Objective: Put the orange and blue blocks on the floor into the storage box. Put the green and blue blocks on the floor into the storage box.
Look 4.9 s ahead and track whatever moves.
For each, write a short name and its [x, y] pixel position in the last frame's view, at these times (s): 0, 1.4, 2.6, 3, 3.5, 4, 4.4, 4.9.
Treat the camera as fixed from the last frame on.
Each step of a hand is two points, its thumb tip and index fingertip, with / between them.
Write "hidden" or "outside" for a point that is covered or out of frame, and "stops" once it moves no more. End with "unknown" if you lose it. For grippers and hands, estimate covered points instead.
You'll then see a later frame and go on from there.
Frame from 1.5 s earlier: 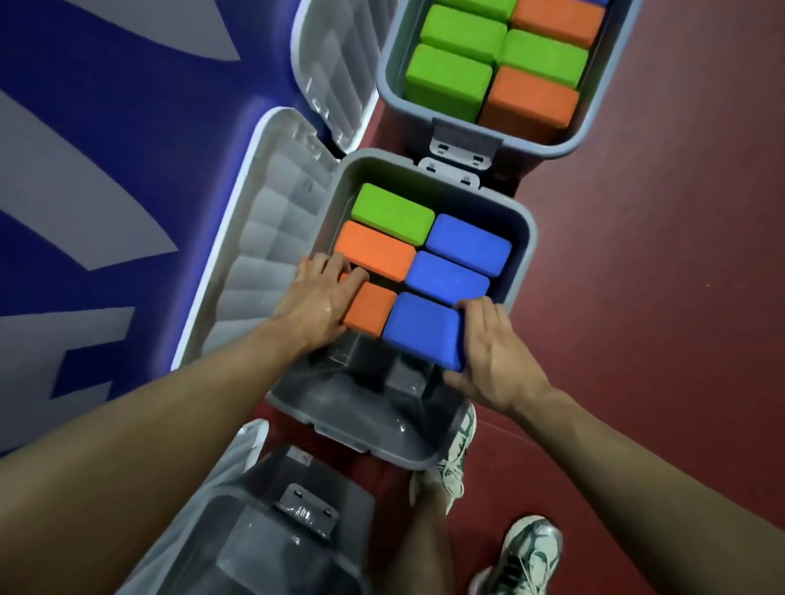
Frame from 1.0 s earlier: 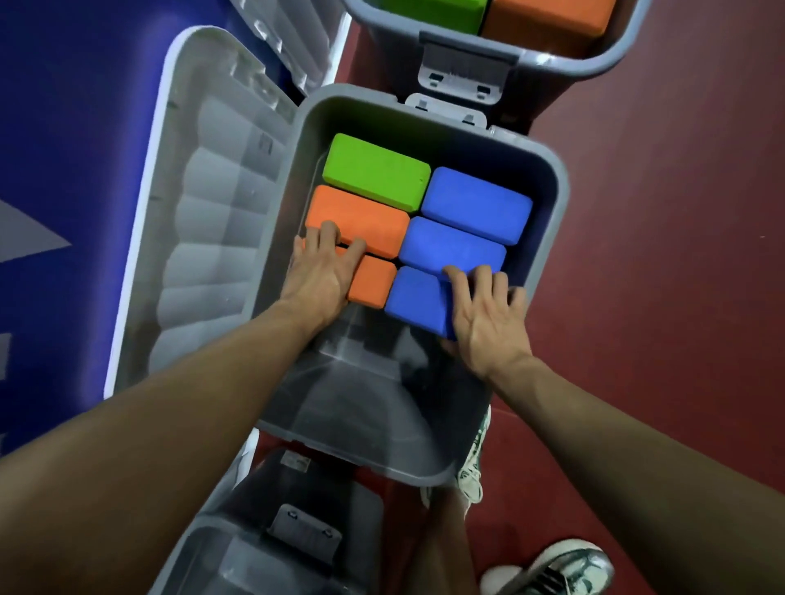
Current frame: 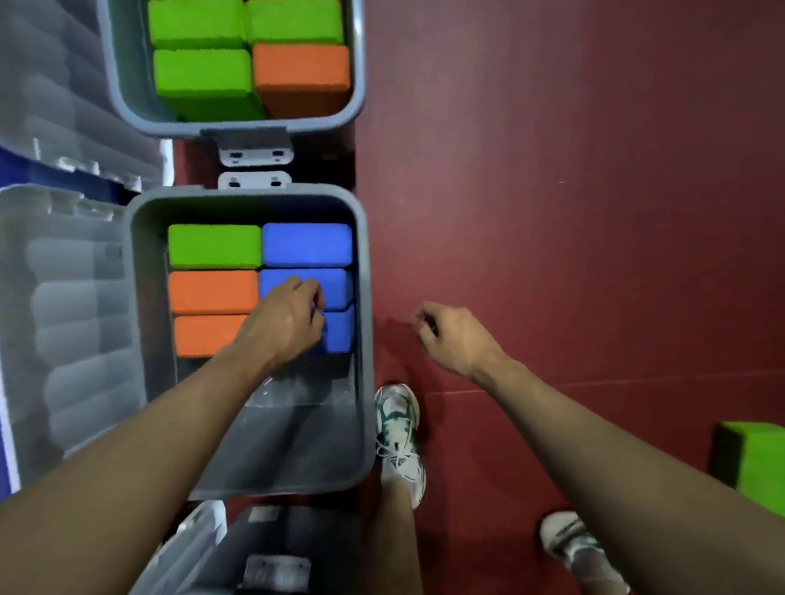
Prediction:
green foam block: [754, 464] [754, 464] [769, 483] outside hidden hidden hidden hidden
left hand: [310, 313]/[315, 306] outside [781, 479]/[743, 425] outside unknown
right hand: [426, 325]/[416, 327] outside outside outside unknown

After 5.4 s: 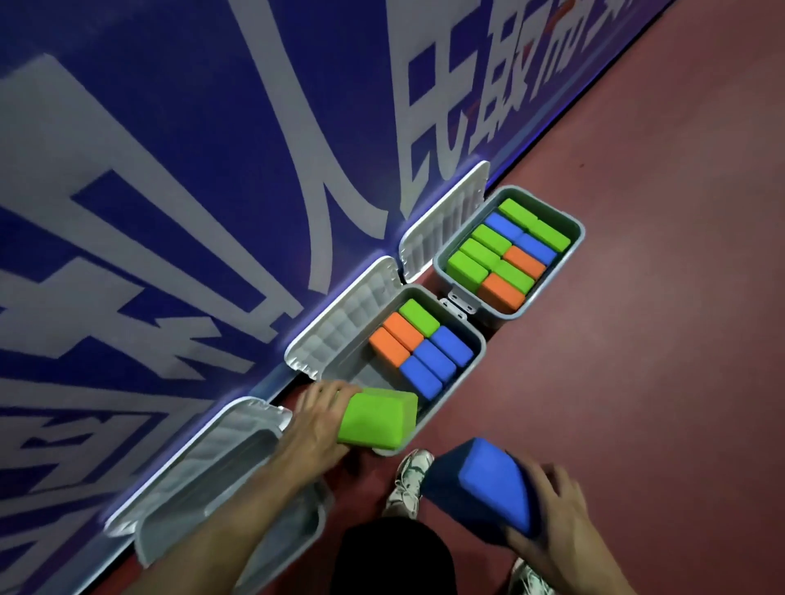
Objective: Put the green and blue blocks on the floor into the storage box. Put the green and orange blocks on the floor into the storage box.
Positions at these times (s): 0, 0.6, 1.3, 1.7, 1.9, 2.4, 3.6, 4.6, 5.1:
green foam block: [375, 418] [378, 366] [380, 367] [381, 368] [378, 364] stops
blue foam block: [481, 491] [404, 386] [402, 386] [403, 386] [402, 387] [408, 398] stops
left hand: [340, 447]/[358, 391] [364, 372]/[377, 348] [364, 353]/[381, 344] [367, 363]/[379, 354] [369, 364]/[373, 362] [434, 391]/[436, 391] outside outside outside
right hand: [503, 541]/[502, 452] [405, 407]/[420, 380] [402, 402]/[412, 366] [405, 401]/[411, 389] [409, 398]/[411, 391] [480, 420]/[476, 420] outside unknown

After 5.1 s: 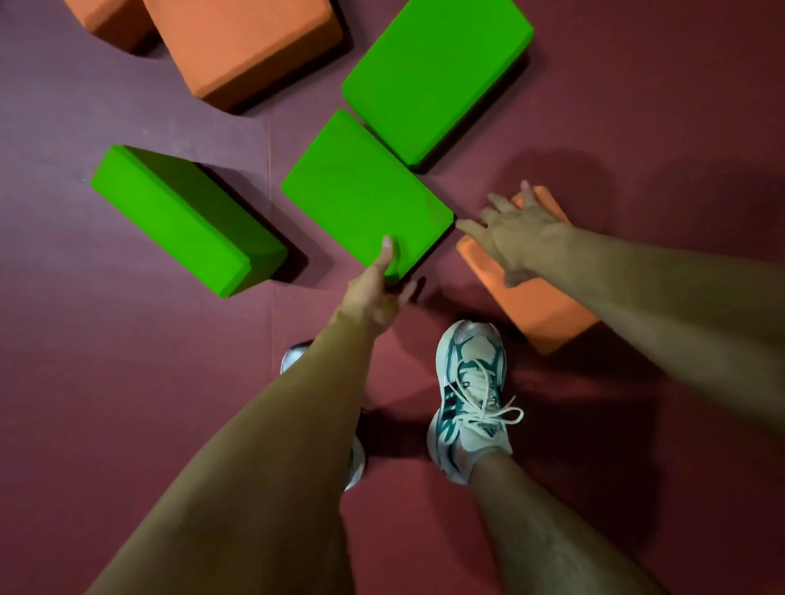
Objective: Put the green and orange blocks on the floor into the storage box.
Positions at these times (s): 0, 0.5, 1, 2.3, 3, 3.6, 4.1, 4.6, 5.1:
green foam block: [367, 194] [294, 264] hidden hidden outside outside outside outside outside
orange foam block: [548, 286] hidden hidden hidden hidden outside outside outside outside
left hand: [400, 242]/[402, 262] [307, 300]/[260, 316] unknown

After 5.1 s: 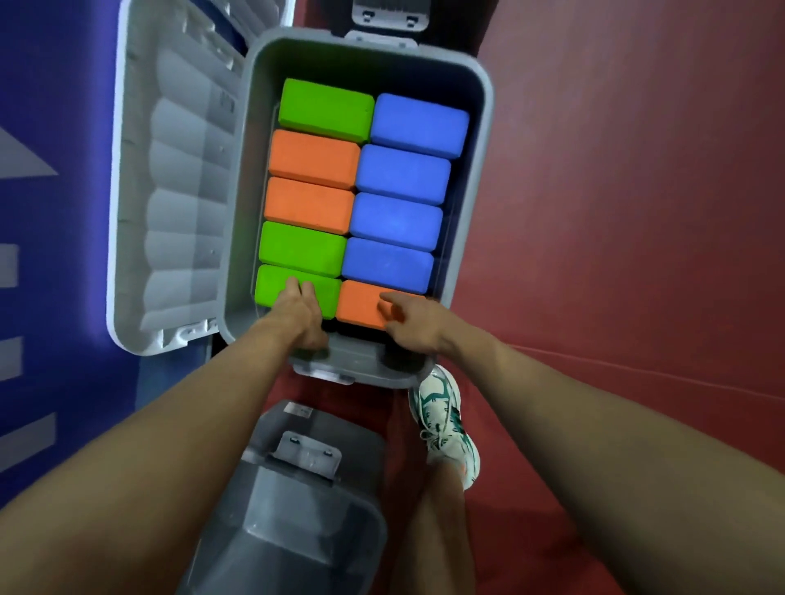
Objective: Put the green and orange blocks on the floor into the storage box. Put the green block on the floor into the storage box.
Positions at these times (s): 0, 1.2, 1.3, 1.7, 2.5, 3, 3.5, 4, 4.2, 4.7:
left hand: [328, 329]/[305, 296] outside outside outside outside outside outside unknown
right hand: [388, 321]/[382, 294] outside outside outside outside outside outside unknown

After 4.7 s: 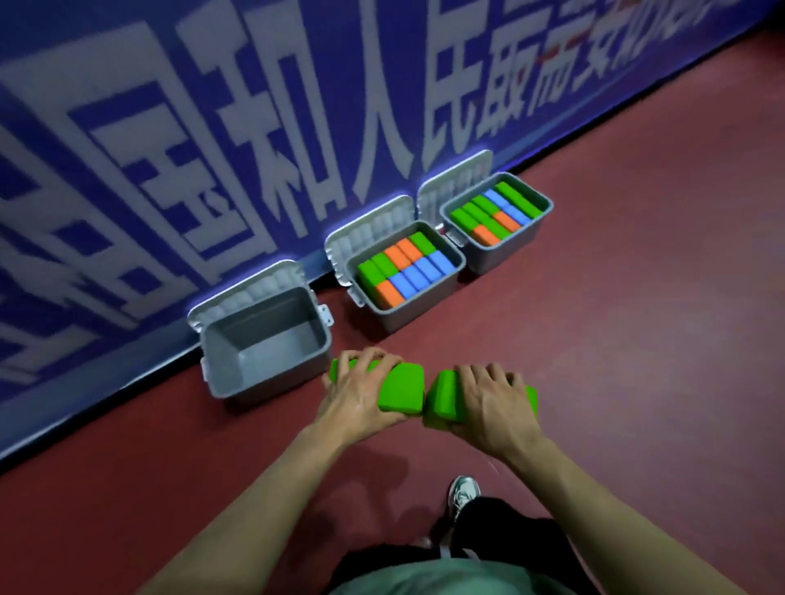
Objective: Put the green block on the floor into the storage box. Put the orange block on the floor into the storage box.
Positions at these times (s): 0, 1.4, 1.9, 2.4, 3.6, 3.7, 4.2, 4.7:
green foam block: [390, 385] [255, 314] [295, 323] [313, 333] [312, 335] [307, 330] [314, 340] [314, 340]
green foam block: [476, 397] [279, 282] [292, 299] [299, 314] stops
left hand: [410, 421]/[403, 362] [253, 318]/[240, 319] [302, 322]/[283, 326] [320, 329]/[302, 338] [319, 328]/[302, 340] [307, 326]/[294, 335] [240, 203]/[245, 198] [398, 203]/[408, 203]
right hand: [440, 429]/[463, 384] [289, 282]/[273, 268] [299, 291]/[285, 300] [302, 310]/[290, 320] [309, 315]/[290, 323] [303, 315]/[286, 318] [288, 188]/[280, 185] [461, 244]/[454, 227]

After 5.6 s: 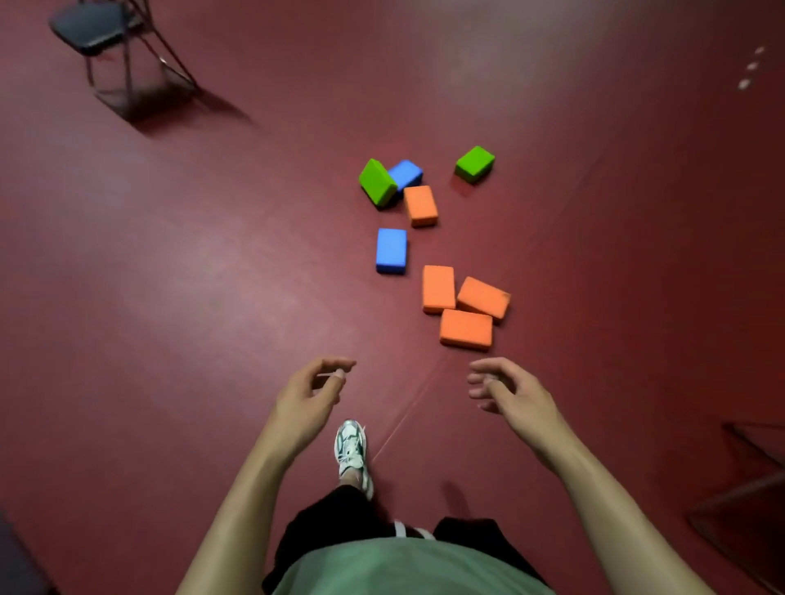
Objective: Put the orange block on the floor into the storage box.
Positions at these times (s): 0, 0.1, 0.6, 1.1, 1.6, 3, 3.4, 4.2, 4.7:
orange foam block: [466, 329] [466, 329] [466, 329] [466, 329] [463, 329] [498, 349] outside outside outside
orange foam block with a dark smudge: [483, 299] [483, 299] [483, 299] [483, 299] [478, 294] [516, 286] outside outside outside
left hand: [339, 373]/[355, 365] [358, 328]/[374, 322] [457, 234]/[466, 233] [464, 289]/[451, 292] [459, 321]/[440, 324] [524, 381]/[474, 341] outside outside unknown
right hand: [492, 378]/[472, 370] [501, 344]/[483, 337] [578, 289]/[567, 277] [512, 273]/[515, 278] [485, 301]/[491, 311] [548, 281]/[500, 262] [560, 576]/[493, 587] outside outside

